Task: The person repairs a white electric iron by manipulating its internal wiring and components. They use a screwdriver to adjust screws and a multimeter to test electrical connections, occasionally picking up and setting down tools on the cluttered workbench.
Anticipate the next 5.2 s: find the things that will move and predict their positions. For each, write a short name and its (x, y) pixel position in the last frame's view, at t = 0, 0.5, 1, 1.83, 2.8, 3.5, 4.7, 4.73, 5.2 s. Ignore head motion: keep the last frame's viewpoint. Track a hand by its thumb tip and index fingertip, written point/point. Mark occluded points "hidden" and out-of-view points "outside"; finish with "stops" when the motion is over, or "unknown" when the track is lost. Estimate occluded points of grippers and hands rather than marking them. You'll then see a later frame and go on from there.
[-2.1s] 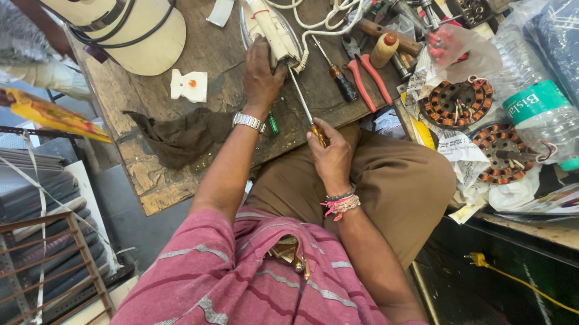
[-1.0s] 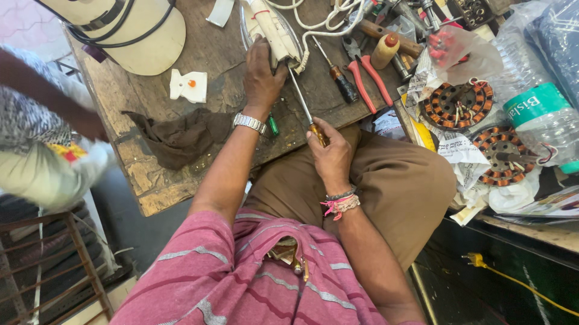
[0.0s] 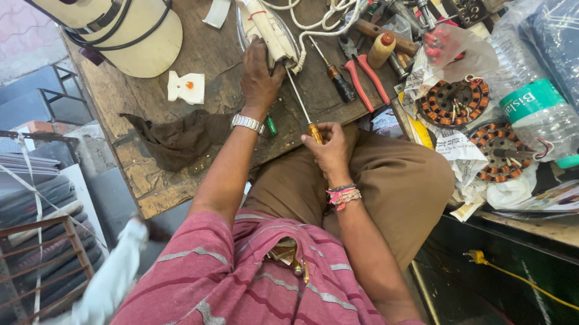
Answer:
amber-handled screwdriver: (307, 116) (307, 114) (307, 110) (322, 112) (321, 112) (310, 70) (311, 55) stops
right hand: (305, 134)/(318, 127) (308, 130)/(318, 127) (308, 121)/(314, 123) (326, 141)/(338, 127) (321, 142)/(337, 127) (311, 85)/(307, 77) (306, 78)/(306, 75) (307, 77)/(307, 74) (301, 88)/(299, 86)

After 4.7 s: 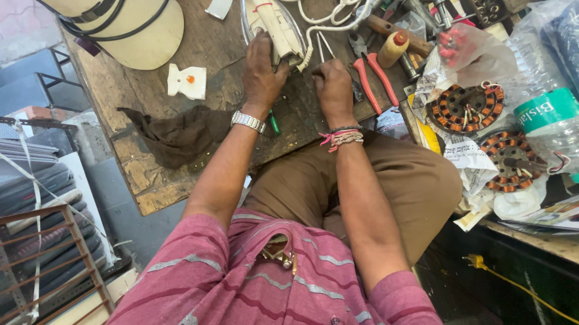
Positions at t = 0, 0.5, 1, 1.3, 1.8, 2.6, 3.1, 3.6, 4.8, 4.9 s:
left hand: (284, 60)/(271, 38) (291, 61)/(273, 39) (287, 60)/(273, 39) (287, 61)/(272, 38) (275, 74)/(266, 62) (286, 82)/(282, 79) (285, 84)/(283, 80) (281, 80)/(282, 74) (282, 70)/(263, 33) (282, 69)/(264, 34)
right hand: (316, 76)/(316, 72) (308, 87)/(306, 84) (299, 75)/(301, 69) (301, 67)/(302, 62) (304, 68)/(303, 63) (298, 78)/(297, 73) (295, 78)/(293, 71) (292, 76)/(291, 70) (290, 65)/(290, 60) (290, 65)/(290, 58)

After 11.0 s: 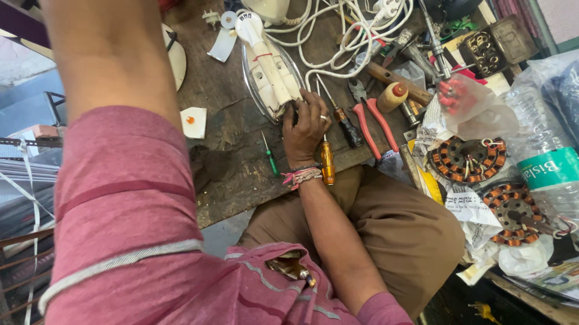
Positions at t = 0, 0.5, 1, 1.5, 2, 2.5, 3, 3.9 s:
white power cord: (337, 54) (337, 54) (339, 58) (339, 63) (341, 64) (339, 65) (337, 65) (315, 63)
right hand: (290, 107)/(295, 102) (289, 107)/(296, 101) (292, 106)/(296, 103) (293, 109)/(298, 106) (294, 110)/(299, 110) (292, 111)/(297, 108) (292, 114)/(298, 109) (285, 120)/(290, 117)

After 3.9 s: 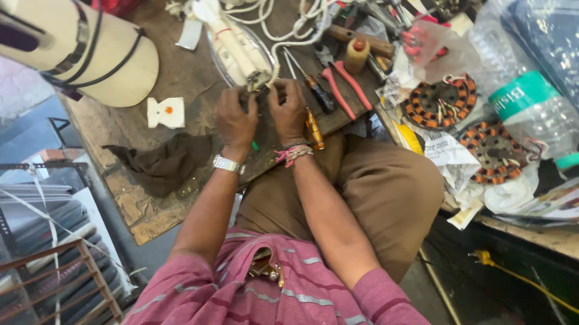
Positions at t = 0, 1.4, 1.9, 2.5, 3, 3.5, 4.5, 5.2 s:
white electric iron: (239, 51) (239, 51) (239, 51) (239, 51) (239, 51) (250, 47) (243, 46) (238, 47)
white power cord: (299, 27) (325, 27) (326, 27) (326, 28) (324, 29) (323, 34) stops
left hand: (252, 97)/(244, 93) (272, 92)/(275, 82) (273, 94)/(273, 90) (274, 94)/(275, 90) (275, 92)/(270, 85) (277, 89)/(251, 47) (274, 80)/(248, 43) (274, 79)/(248, 44)
right hand: (272, 86)/(277, 83) (286, 86)/(284, 80) (278, 94)/(277, 89) (279, 94)/(278, 88) (286, 86)/(289, 81) (283, 83)/(286, 80) stops

